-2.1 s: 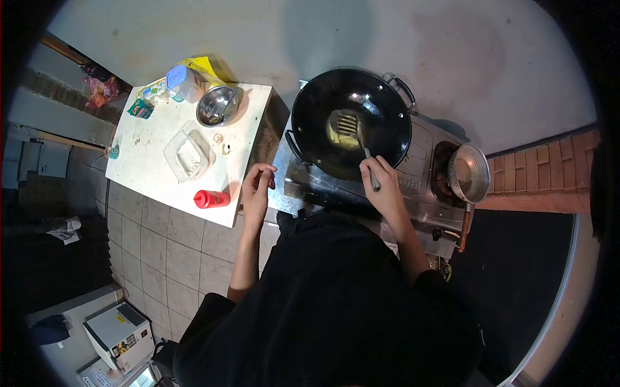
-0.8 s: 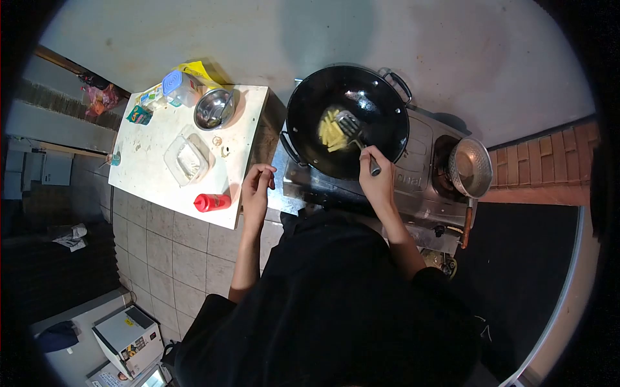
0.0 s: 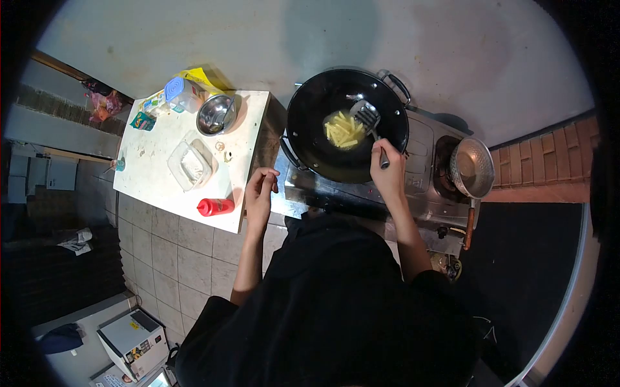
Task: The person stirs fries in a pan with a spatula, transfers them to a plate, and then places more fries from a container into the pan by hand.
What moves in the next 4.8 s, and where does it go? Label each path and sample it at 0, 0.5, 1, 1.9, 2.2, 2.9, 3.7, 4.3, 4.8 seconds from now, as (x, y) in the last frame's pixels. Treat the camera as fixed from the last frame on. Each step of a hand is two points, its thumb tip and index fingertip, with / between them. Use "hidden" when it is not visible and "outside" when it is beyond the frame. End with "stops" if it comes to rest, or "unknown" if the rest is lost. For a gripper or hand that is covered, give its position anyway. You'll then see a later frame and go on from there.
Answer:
slotted metal spatula: (373, 131) (359, 138) (375, 129) (365, 145) (393, 125) (351, 118) (353, 111) (385, 96) (362, 118)
bunch of yellow fries: (343, 131) (338, 139) (345, 132) (341, 134) (339, 134) (306, 130) (321, 136) (321, 136) (311, 138)
left hand: (272, 172)/(278, 175) (278, 167)/(284, 170) (284, 165)/(290, 168) (282, 170)/(288, 173) (282, 170)/(288, 172) (262, 175)/(268, 177) (264, 167)/(271, 169) (260, 170)/(267, 172) (259, 171)/(266, 173)
right hand: (377, 145)/(377, 148) (369, 161)/(369, 162) (382, 144)/(382, 145) (376, 164)/(377, 167) (404, 104)/(409, 121) (368, 102)/(369, 111) (365, 114)/(365, 113) (385, 77)/(386, 83) (379, 101)/(376, 108)

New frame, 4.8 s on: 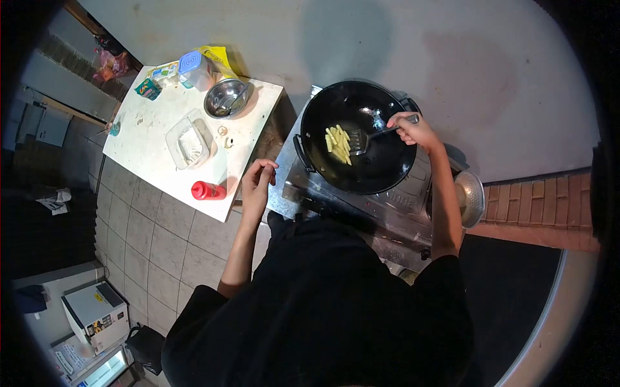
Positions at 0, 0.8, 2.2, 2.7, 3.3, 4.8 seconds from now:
slotted metal spatula: (378, 134) (371, 132) (371, 137) (366, 133) (406, 140) (365, 135)
bunch of yellow fries: (338, 143) (326, 140) (333, 131) (331, 128) (381, 141) (331, 127)
right hand: (397, 122)/(392, 127) (391, 118)/(387, 127) (395, 130)/(385, 134) (393, 127)/(383, 130) (427, 128)/(419, 132) (395, 130)/(385, 133)

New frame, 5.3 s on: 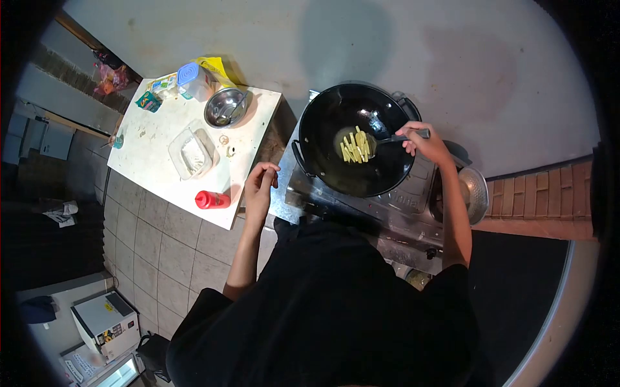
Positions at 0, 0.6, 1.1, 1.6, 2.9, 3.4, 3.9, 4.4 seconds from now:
slotted metal spatula: (386, 141) (364, 133) (370, 156) (374, 146) (363, 136) (360, 135) stops
bunch of yellow fries: (356, 146) (332, 146) (335, 149) (343, 146) (328, 143) (323, 139) (321, 130) (321, 128)
right hand: (407, 129)/(399, 134) (383, 119)/(378, 127) (391, 155)/(383, 158) (393, 135)/(385, 141) (386, 124)/(379, 130) (384, 122)/(376, 129) (383, 128)/(374, 134) (384, 133)/(374, 134)

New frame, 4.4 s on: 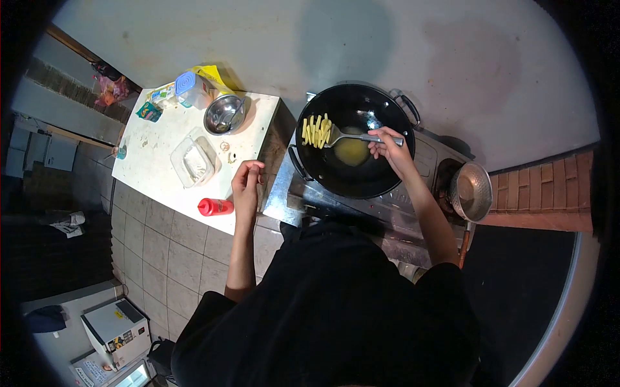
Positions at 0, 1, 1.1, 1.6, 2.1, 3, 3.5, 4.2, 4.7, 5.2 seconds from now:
slotted metal spatula: (352, 136) (353, 135) (353, 135) (369, 156) (365, 180) (367, 180) (367, 179) (367, 179) (369, 179) (373, 185)
bunch of yellow fries: (317, 131) (322, 123) (322, 123) (337, 143) (338, 163) (336, 164) (336, 164) (338, 165) (340, 164) (346, 167)
left hand: (257, 165)/(264, 167) (255, 155)/(260, 156) (254, 158)/(259, 158) (256, 163)/(260, 162) (262, 163)/(266, 163) (273, 152)/(275, 148) (304, 159)/(304, 153) (304, 157)/(303, 156) (322, 124)/(326, 115) (258, 169)/(263, 176)
right hand: (380, 132)/(371, 134) (378, 135)/(368, 136) (378, 137)/(367, 137) (400, 162)/(389, 163) (391, 192)/(382, 192) (393, 186)/(383, 188) (393, 184)/(382, 186) (393, 184)/(382, 185) (395, 185)/(385, 185) (396, 197)/(387, 197)

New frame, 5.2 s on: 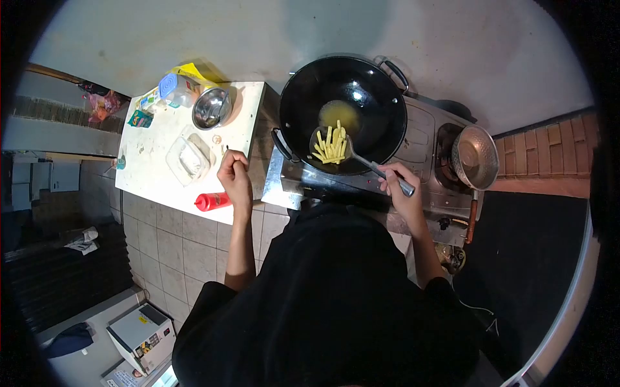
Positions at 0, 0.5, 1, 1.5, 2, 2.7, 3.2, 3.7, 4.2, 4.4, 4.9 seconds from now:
slotted metal spatula: (362, 160) (353, 161) (350, 167) (355, 165) stops
left hand: (240, 159)/(246, 165) (231, 175)/(238, 174) (233, 173)/(229, 181) (251, 186)/(250, 195) (256, 180)/(264, 185) (261, 178)/(269, 181) (254, 175)/(266, 195) (250, 182)/(262, 201) stops
right hand: (388, 170)/(380, 170) (380, 174)/(373, 174) (376, 184)/(368, 182) (378, 179)/(371, 176) (382, 177)/(376, 177) stops

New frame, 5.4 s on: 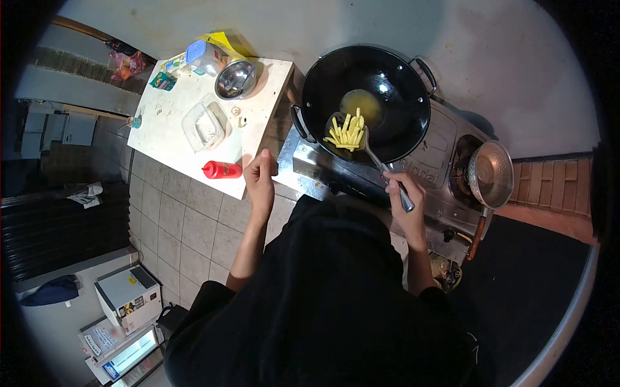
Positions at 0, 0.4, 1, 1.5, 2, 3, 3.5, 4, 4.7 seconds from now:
slotted metal spatula: (371, 155) (372, 157) (371, 157) (372, 159) (377, 160) (382, 162) (385, 160) (397, 157) (401, 157)
bunch of yellow fries: (346, 131) (347, 132) (347, 133) (347, 133) (352, 136) (354, 140) (360, 141) (373, 140) (376, 140)
left hand: (264, 150)/(271, 173) (266, 149)/(273, 172) (265, 149)/(272, 172) (266, 149)/(273, 172) (268, 148)/(275, 171) (273, 145)/(281, 167) (267, 159)/(276, 179) (275, 159)/(283, 178) (272, 161)/(278, 181)
right hand: (394, 181)/(389, 175) (392, 186)/(389, 179) (390, 189)/(387, 182) (391, 190)/(387, 183) (396, 191)/(392, 183) (408, 192)/(403, 184) (410, 185)/(406, 179) (423, 184)/(418, 179) (425, 183)/(423, 177)

